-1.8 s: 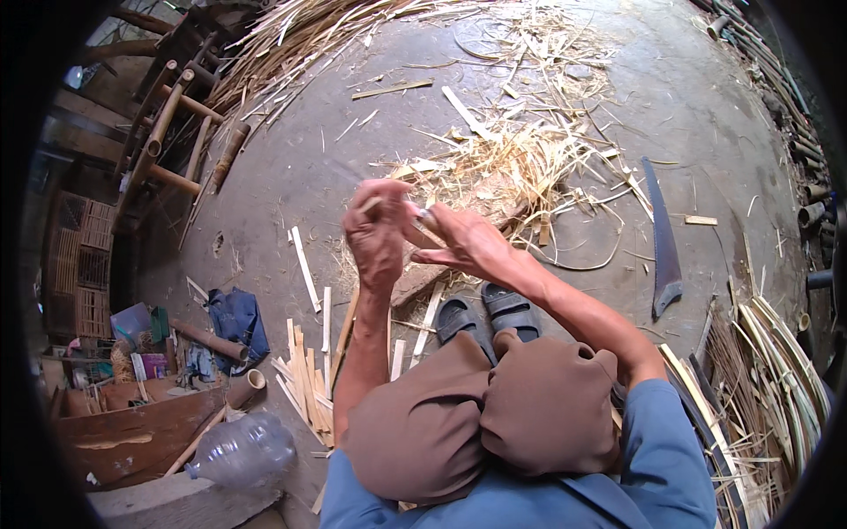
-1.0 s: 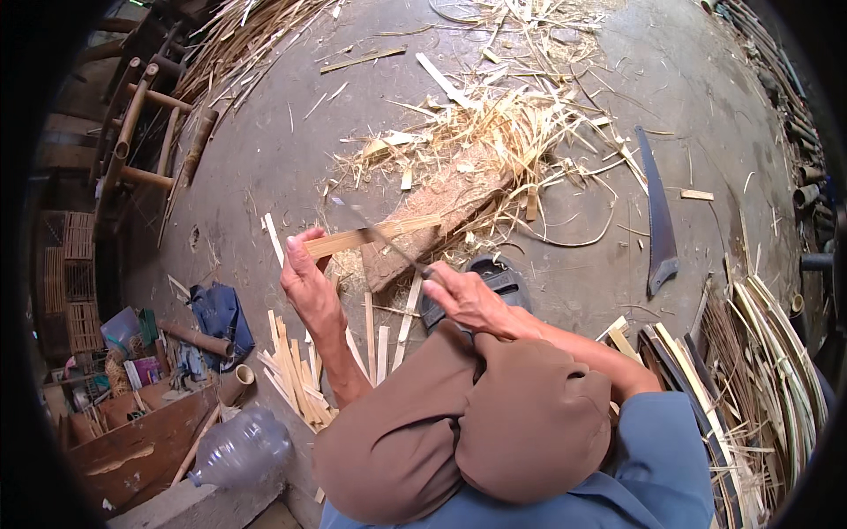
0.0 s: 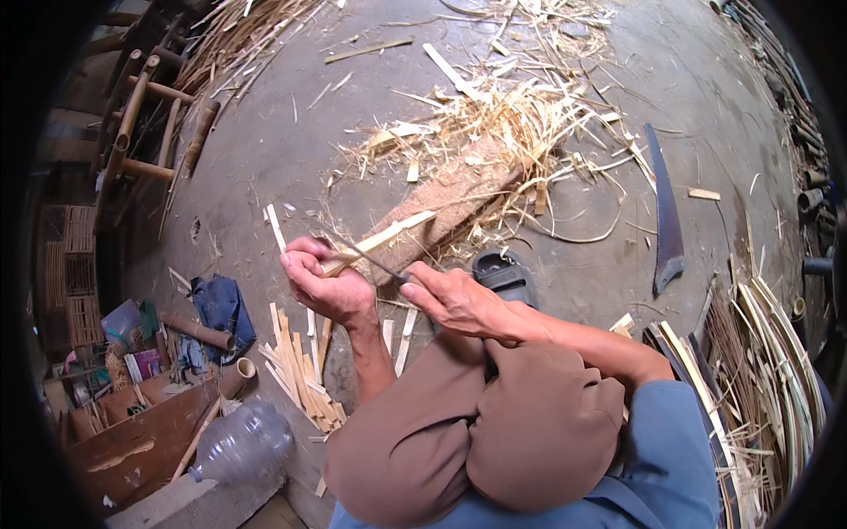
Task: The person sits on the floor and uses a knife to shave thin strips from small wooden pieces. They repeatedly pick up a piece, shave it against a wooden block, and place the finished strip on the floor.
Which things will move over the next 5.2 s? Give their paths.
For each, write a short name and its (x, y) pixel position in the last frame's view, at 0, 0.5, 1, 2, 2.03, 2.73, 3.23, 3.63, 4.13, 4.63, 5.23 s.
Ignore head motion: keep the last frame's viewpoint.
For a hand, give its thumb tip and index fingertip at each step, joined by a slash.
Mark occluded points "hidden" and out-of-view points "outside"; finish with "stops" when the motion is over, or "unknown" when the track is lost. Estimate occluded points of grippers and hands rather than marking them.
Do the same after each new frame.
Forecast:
long-bladed knife: (372, 262) (406, 228) (406, 230) (380, 269) (372, 271) (452, 227) (452, 233) (523, 202) (538, 219) (463, 170) (420, 189)
flat yellowish bamboo strip: (376, 239) (382, 239) (368, 231) (383, 248) (381, 244) (357, 246) (358, 243) (391, 281) (348, 203) (375, 211) (412, 188)
left hand: (278, 255)/(313, 269) (284, 262)/(321, 256) (267, 252)/(303, 250) (266, 284)/(304, 286) (268, 284)/(306, 286) (276, 283)/(290, 276) (275, 273)/(294, 276) (359, 279)/(390, 256) (368, 201)/(359, 186) (342, 192)/(374, 175) (398, 189)/(428, 195)
right hand: (408, 291)/(417, 283) (435, 255)/(448, 252) (434, 257)/(445, 257) (412, 287)/(426, 288) (422, 274)/(435, 278) (488, 262)/(498, 268) (487, 263)/(499, 270) (530, 230)/(534, 246) (549, 251)/(552, 270) (510, 233)/(494, 202) (475, 246)/(460, 210)

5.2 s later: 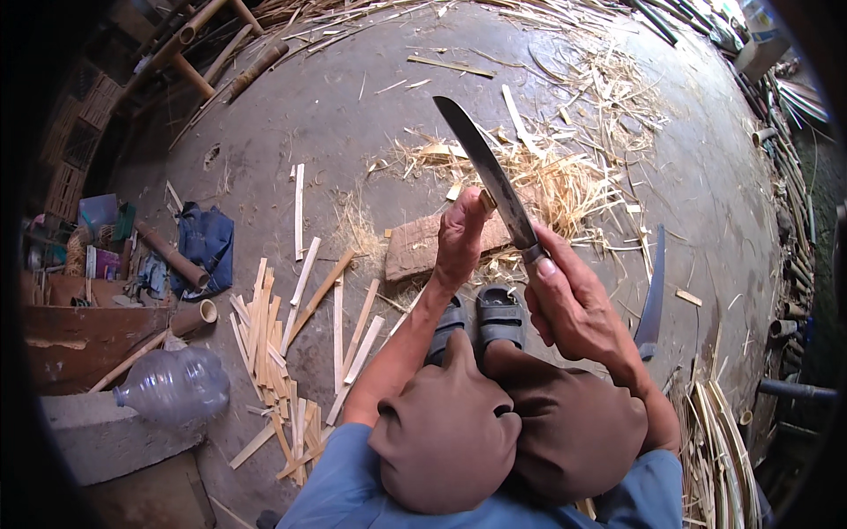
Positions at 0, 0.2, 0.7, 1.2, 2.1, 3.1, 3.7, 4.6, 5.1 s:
long-bladed knife: (508, 205) (505, 205) (505, 207) (499, 208) (498, 189) (475, 192) (444, 208) (451, 234) (432, 227)
flat yellowish bamboo strip: (484, 202) (483, 204) (479, 211) (473, 217) (486, 207) (484, 173) (457, 209) (460, 221) (444, 217)
flat tan bamboo slat: hidden hidden hidden hidden hidden hidden (425, 187) (442, 218) (425, 216)
left hand: (476, 198)/(492, 214) (476, 201)/(493, 209) (455, 191)/(477, 195) (522, 90)/(512, 95) (500, 154)/(487, 136) (490, 141)/(480, 125) (445, 168)/(439, 158) (456, 175)/(444, 165) (417, 180)/(408, 168)
right hand: (542, 265)/(528, 235) (539, 269)/(523, 240) (533, 271)/(524, 227) (529, 271)/(523, 223) (510, 234)/(517, 223) (484, 223)/(485, 234) (449, 262)/(459, 252) (460, 256)/(467, 264) (438, 276)/(445, 267)

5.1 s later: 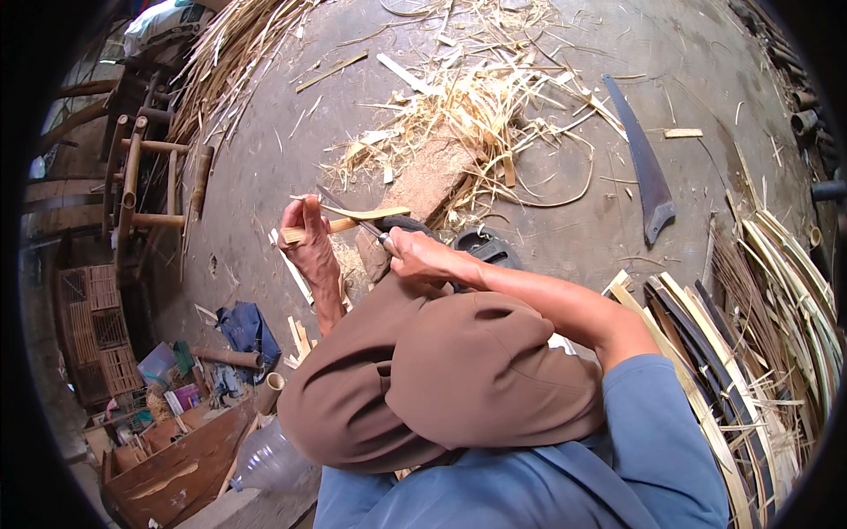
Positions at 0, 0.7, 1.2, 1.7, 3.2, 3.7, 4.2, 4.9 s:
long-bladed knife: (364, 225) (383, 231) (376, 236) (390, 233) hidden hidden (366, 251) (394, 237)
flat yellowish bamboo strip: (357, 214) (364, 228) (347, 229) (345, 236) (299, 306) (304, 242) (351, 228) (348, 228)
flat tan bamboo slat: (337, 226) (356, 240) (343, 246) (342, 258) (330, 338) (346, 335) stops
left hand: (312, 205)/(306, 198) (335, 209)/(335, 210) (326, 230)/(327, 231) (309, 256)/(310, 251) (263, 344)/(282, 338) (266, 271)/(234, 272) (307, 254)/(331, 264) (299, 254)/(324, 251)
right hand: (392, 261)/(398, 249) (420, 251)/(421, 243) (408, 260)/(410, 255) (430, 258)/(427, 251) (530, 261)/(532, 241) (489, 250)/(491, 228) (405, 266)/(410, 257) (440, 245)/(452, 244)

